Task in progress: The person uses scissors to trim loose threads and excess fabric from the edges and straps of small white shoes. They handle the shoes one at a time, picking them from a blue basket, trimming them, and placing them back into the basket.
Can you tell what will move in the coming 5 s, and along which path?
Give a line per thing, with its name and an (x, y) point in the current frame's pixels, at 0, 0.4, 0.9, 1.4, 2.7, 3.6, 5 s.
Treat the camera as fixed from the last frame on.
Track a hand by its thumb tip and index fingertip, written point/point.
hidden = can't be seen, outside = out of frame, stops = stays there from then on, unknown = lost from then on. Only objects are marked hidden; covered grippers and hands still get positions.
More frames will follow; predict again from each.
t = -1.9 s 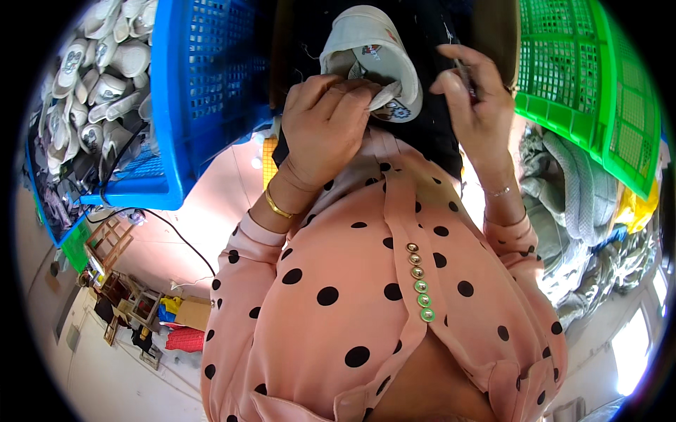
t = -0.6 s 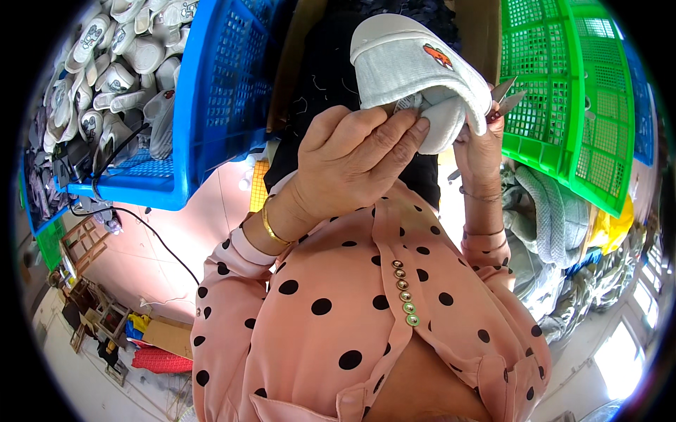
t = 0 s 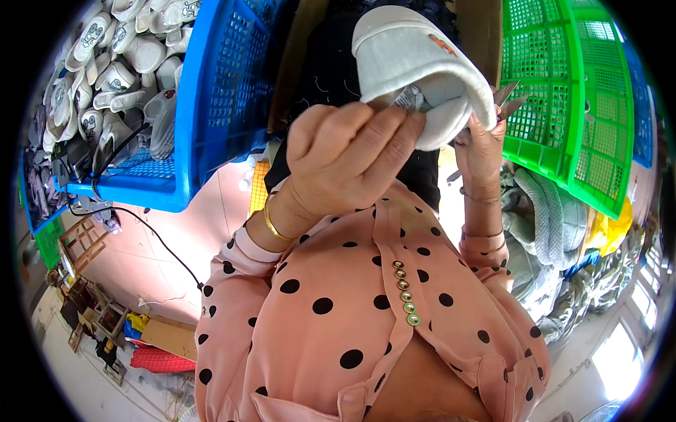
small white shoe with cartoon print: (420, 72) (412, 82) (409, 68) (395, 63) (377, 38) (507, 35) hidden
thread snip scissors: (506, 103) (499, 91) (503, 80) (504, 68) (429, 90) hidden (472, 97)
left hand: (405, 138)/(411, 118) (371, 82)/(362, 68) (392, 112)/(393, 99) (365, 86)/(376, 97) (376, 85)/(391, 87) (362, 135)/(393, 123) (390, 166)/(403, 133)
right hand: (469, 109)/(467, 88) (474, 89)/(461, 93) (473, 71)/(461, 86) (478, 60)/(462, 71) (417, 104)/(453, 105) (556, 87)/(542, 85) (415, 164)/(426, 61)

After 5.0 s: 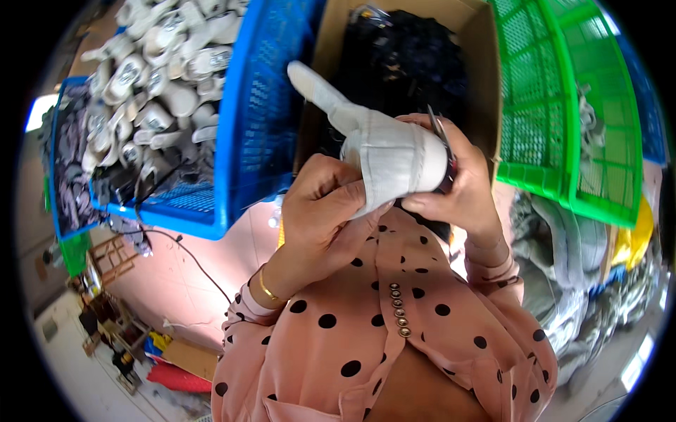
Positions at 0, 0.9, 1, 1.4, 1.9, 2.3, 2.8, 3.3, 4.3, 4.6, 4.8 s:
small white shoe with cartoon print: (389, 156) (407, 202) (408, 200) (408, 197) (404, 189) (399, 185) (401, 189) (399, 190) (405, 195) stops
thread snip scissors: (443, 142) (436, 182) (436, 181) (435, 179) (430, 173) (427, 179) (432, 178) (421, 179) (434, 189) (429, 187) (441, 174)
left hand: (380, 206)/(385, 180) (409, 185)/(419, 174) (410, 183)/(420, 176) (408, 181)/(416, 176) (404, 171)/(405, 163) (400, 196)/(400, 166) (402, 202)/(400, 169) (402, 206)/(402, 171) (410, 174)/(415, 173) (411, 174)/(416, 173) (403, 160)/(408, 165)
right hand: (398, 203)/(405, 117) (420, 214)/(405, 175) (420, 211)/(409, 171) (419, 210)/(407, 172) (413, 202)/(401, 169) (415, 196)/(418, 166) (428, 187)/(451, 180) (416, 187)/(432, 186) (427, 199)/(451, 199) (423, 197)/(451, 198) (431, 185)/(449, 186)

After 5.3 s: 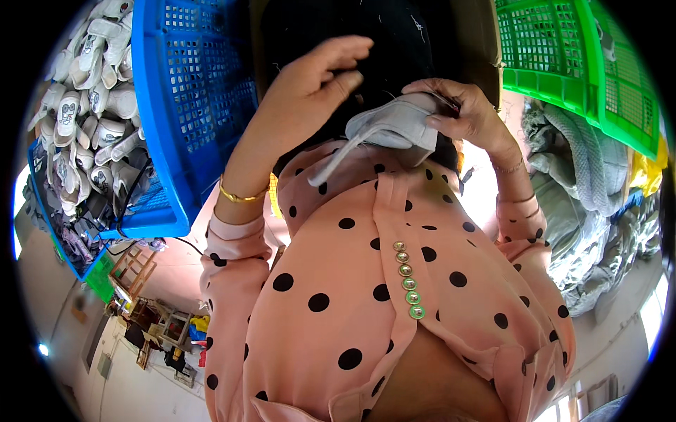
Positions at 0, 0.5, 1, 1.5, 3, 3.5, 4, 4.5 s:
small white shoe with cartoon print: (395, 124) (402, 123) (396, 125) (392, 125) (390, 125) (396, 131) (383, 128) (367, 127)
thread snip scissors: (446, 102) (439, 95) (427, 95) (429, 98) (421, 99) (418, 101) (405, 93) (411, 103)
left hand: (358, 79)/(369, 47) (391, 93)/(391, 92) (372, 68)/(384, 79) (386, 106)/(384, 100) (398, 91)/(386, 111) (389, 79)/(382, 106) (334, 100)/(335, 69) (349, 121)/(353, 113)
right hand: (425, 119)/(408, 88) (422, 107)/(418, 88) (409, 107)/(407, 85) (407, 108)/(403, 89) (404, 112)/(412, 93) (413, 112)/(445, 104) (401, 104)/(431, 96) (389, 116)/(397, 93)

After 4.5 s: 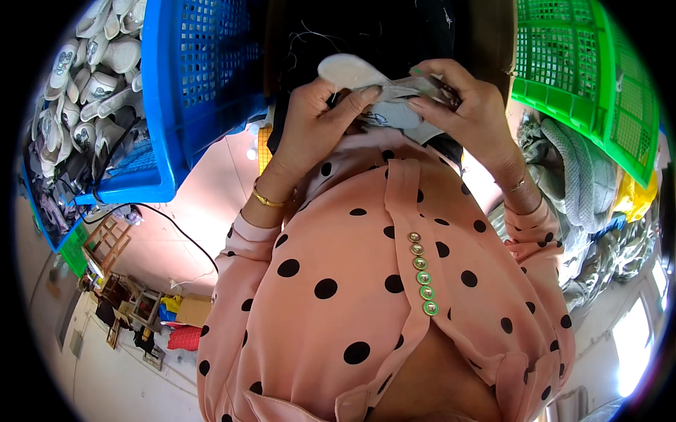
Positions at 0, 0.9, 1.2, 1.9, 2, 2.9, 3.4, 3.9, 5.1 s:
small white shoe with cartoon print: (389, 105) (377, 155) (376, 158) (374, 160) (374, 160) (374, 165) (381, 152) (391, 140) (400, 150)
thread snip scissors: (437, 89) (427, 119) (412, 122) (407, 120) (407, 119) (404, 141) (431, 94) (435, 77) (430, 87)
left hand: (372, 95)/(375, 89) (366, 93)/(372, 122) (368, 100)/(376, 124) (371, 102)/(379, 123) (371, 103)/(379, 122) (375, 99)/(383, 122) (379, 99)/(387, 115) (393, 101)/(399, 94) (396, 115)/(402, 104)
right hand: (413, 97)/(424, 76) (412, 140)/(443, 120) (405, 138)/(441, 122) (410, 131)/(444, 116) (409, 130)/(439, 113) (400, 138)/(392, 112) (408, 106)/(418, 86) (418, 95)/(421, 84) (426, 101)/(469, 97)

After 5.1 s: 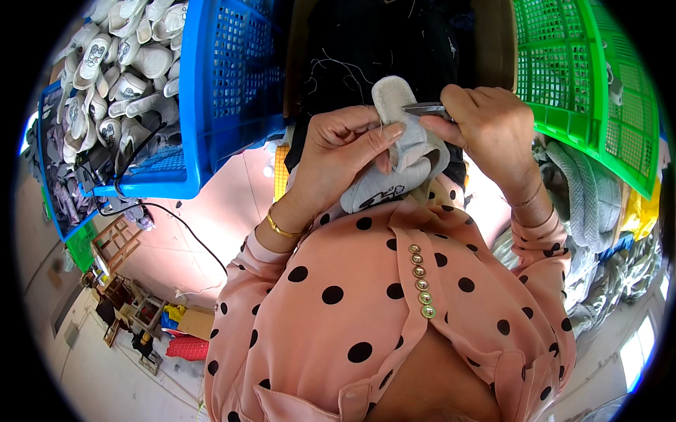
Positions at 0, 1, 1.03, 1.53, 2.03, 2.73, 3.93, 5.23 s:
small white shoe with cartoon print: (401, 164) (427, 133) (430, 132) (440, 87) (433, 32) (421, 152) (405, 144) (403, 144)
thread snip scissors: (429, 109) (462, 64) (466, 60) (503, 15) (485, 37) (439, 83) (441, 97) (439, 113)
left hand: (398, 132)/(404, 124) (417, 107)/(415, 110) (418, 100)/(417, 108) (438, 72)/(432, 26) (442, 60)/(442, 50) (421, 124)/(419, 110) (405, 98)/(406, 101) (409, 117)/(399, 95)
right hand: (426, 121)/(463, 117) (432, 78)/(427, 92) (436, 72)/(428, 89) (463, 17)/(448, 31) (447, 39)/(468, 41) (425, 93)/(412, 116) (444, 110)/(472, 106) (445, 124)/(471, 119)

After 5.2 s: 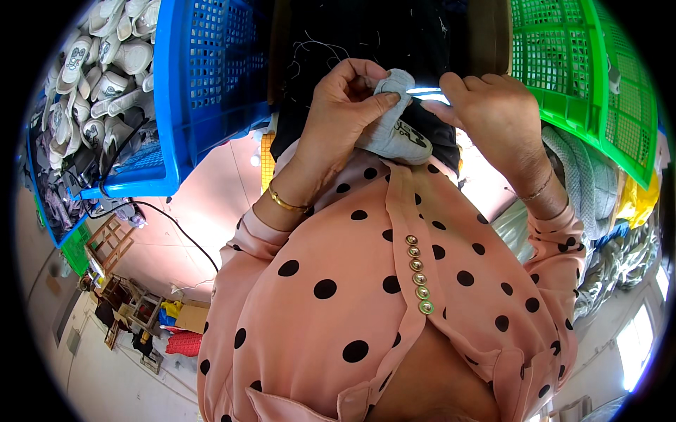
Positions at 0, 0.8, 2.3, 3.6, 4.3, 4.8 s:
small white shoe with cartoon print: (393, 127) (394, 126) (390, 118) (370, 71) (383, 75) (379, 83)
thread snip scissors: (431, 94) (430, 93) (430, 57) (464, 16) (451, 18) (442, 18)
left hand: (398, 99)/(387, 76) (401, 97)/(385, 73) (393, 71)/(385, 59) (357, 23)/(365, 23) (371, 31)/(374, 15) (365, 33)/(371, 21)
right hand: (438, 105)/(465, 100) (437, 106)/(464, 98) (413, 64)/(414, 83) (433, 36)/(476, 8) (446, 42)/(485, 12) (419, 37)/(473, 26)

